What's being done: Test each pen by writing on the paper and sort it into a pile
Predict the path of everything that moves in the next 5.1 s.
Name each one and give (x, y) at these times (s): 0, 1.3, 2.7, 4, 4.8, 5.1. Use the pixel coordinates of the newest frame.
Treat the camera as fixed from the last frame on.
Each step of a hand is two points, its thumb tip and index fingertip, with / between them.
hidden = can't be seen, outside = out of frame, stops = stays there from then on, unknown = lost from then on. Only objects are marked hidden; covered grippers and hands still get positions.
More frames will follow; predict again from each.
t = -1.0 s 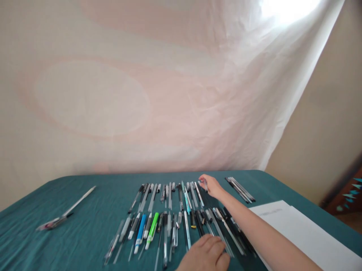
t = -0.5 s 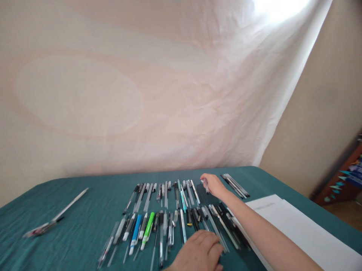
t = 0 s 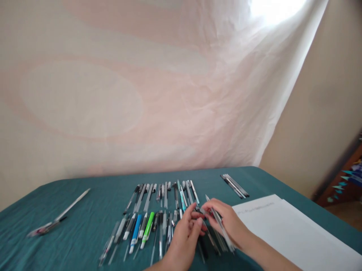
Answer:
clear gel pen: (219, 223) (224, 241) (204, 218) (200, 210) (227, 182) (227, 183)
clear pen cap: hidden (194, 213) (186, 202) (184, 200) (222, 176) (221, 177)
left hand: (200, 219)/(198, 205) (196, 209)/(200, 216) (191, 204)/(187, 195) (188, 202)/(184, 193) (206, 243)/(214, 239) (206, 245)/(216, 243)
right hand: (210, 216)/(204, 212) (210, 230)/(208, 228) (210, 227)/(202, 222) (209, 215)/(207, 220) (232, 186)/(234, 189) (232, 187)/(234, 188)

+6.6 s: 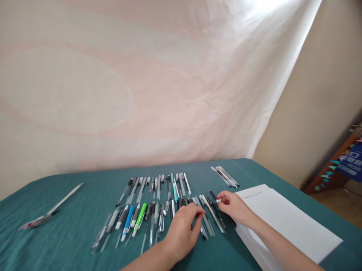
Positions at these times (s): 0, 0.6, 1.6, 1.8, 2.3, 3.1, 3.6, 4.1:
black pen: (222, 209) (200, 222) (191, 221) (191, 222) (188, 222) (189, 229) (190, 226) (190, 224)
pen ink refill: hidden hidden (220, 202) (215, 184) (201, 178) (201, 182) (201, 185) (197, 193)
left hand: (202, 216)/(207, 218) (196, 202)/(196, 213) (193, 203)/(197, 208) (194, 203)/(198, 210) (195, 203)/(198, 211) (199, 208)/(200, 218) (198, 207)/(202, 214) (196, 205)/(202, 211)
right hand: (219, 204)/(218, 201) (205, 213)/(205, 215) (220, 200)/(224, 207) (214, 187)/(213, 186) (202, 177)/(200, 175) (201, 178)/(200, 180) (203, 179)/(204, 184) (199, 187)/(198, 193)

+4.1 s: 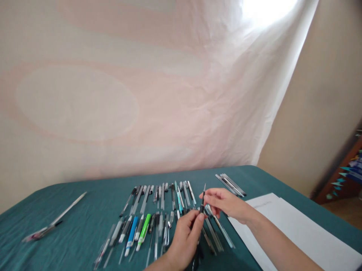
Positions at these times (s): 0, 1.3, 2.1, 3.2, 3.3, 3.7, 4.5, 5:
right hand: (205, 196)/(204, 202) (217, 206)/(216, 208) (219, 206)/(215, 206) (204, 204)/(203, 202) (205, 205)/(202, 202) (220, 214)/(218, 212) (210, 200)/(210, 199) (206, 199)/(202, 199)

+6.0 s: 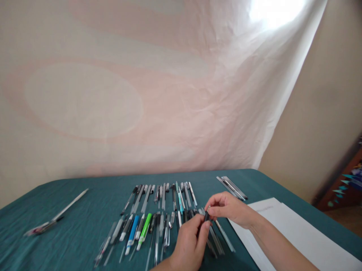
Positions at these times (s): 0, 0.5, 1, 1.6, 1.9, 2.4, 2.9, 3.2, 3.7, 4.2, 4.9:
black pen: (201, 239) (200, 233) (199, 232) (200, 232) (200, 234) (200, 233) (200, 232) (200, 231) (199, 231) (198, 223) (189, 211)
small metal pen tip: (208, 210) (204, 203) (203, 202) (203, 203) (203, 205) (203, 204) (203, 203) (203, 202) (202, 202) (195, 195) (179, 195)
left hand: (209, 226)/(212, 232) (204, 217)/(209, 224) (204, 217)/(209, 222) (204, 217)/(209, 223) (205, 218)/(209, 223) (205, 217)/(210, 222) (204, 215)/(211, 220) (203, 215)/(210, 222) (204, 214)/(209, 225) (200, 207)/(203, 218) (179, 193)/(185, 197)
right hand: (209, 213)/(207, 212) (209, 203)/(200, 197) (207, 202)/(201, 210) (206, 203)/(200, 205) (204, 202)/(204, 208) (204, 202)/(201, 207) (204, 201)/(197, 204) (204, 201)/(199, 206) (203, 199)/(197, 204) (202, 200)/(195, 193) (197, 232)/(190, 220)

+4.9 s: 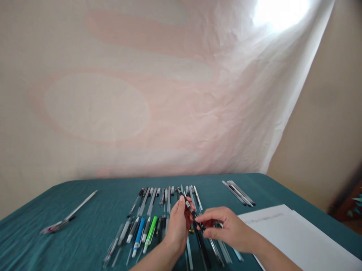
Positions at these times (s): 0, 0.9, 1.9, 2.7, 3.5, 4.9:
black pen: (195, 215) (226, 187) (265, 212) (264, 213) (265, 214) (234, 251)
small metal pen tip: (184, 198) (206, 186) (243, 212) (244, 217) (246, 218) (224, 223)
left hand: (184, 196)/(191, 200) outside/(236, 256) outside/(239, 267) outside/(239, 268) outside/(240, 268) unknown
right hand: (203, 237)/(196, 224) (226, 188)/(219, 185) (249, 213)/(250, 217) (249, 214)/(253, 220) (250, 214)/(253, 220) (231, 240)/(226, 246)

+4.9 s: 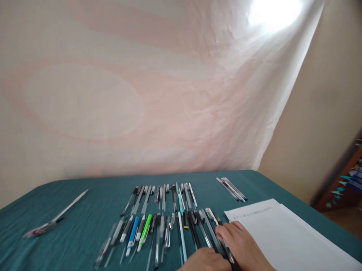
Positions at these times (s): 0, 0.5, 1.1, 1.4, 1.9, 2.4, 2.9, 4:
black pen: (227, 245) (228, 242) (218, 222) (219, 220) (240, 184) stops
small metal pen tip: (218, 218) (221, 216) (211, 202) (212, 200) (232, 173) (228, 178) stops
right hand: (224, 234)/(220, 241) (225, 233)/(220, 239) (225, 227)/(218, 219) (219, 234)/(222, 242) (238, 185)/(240, 190) (239, 186)/(239, 190) (230, 197)/(228, 194) (223, 224)/(227, 229)

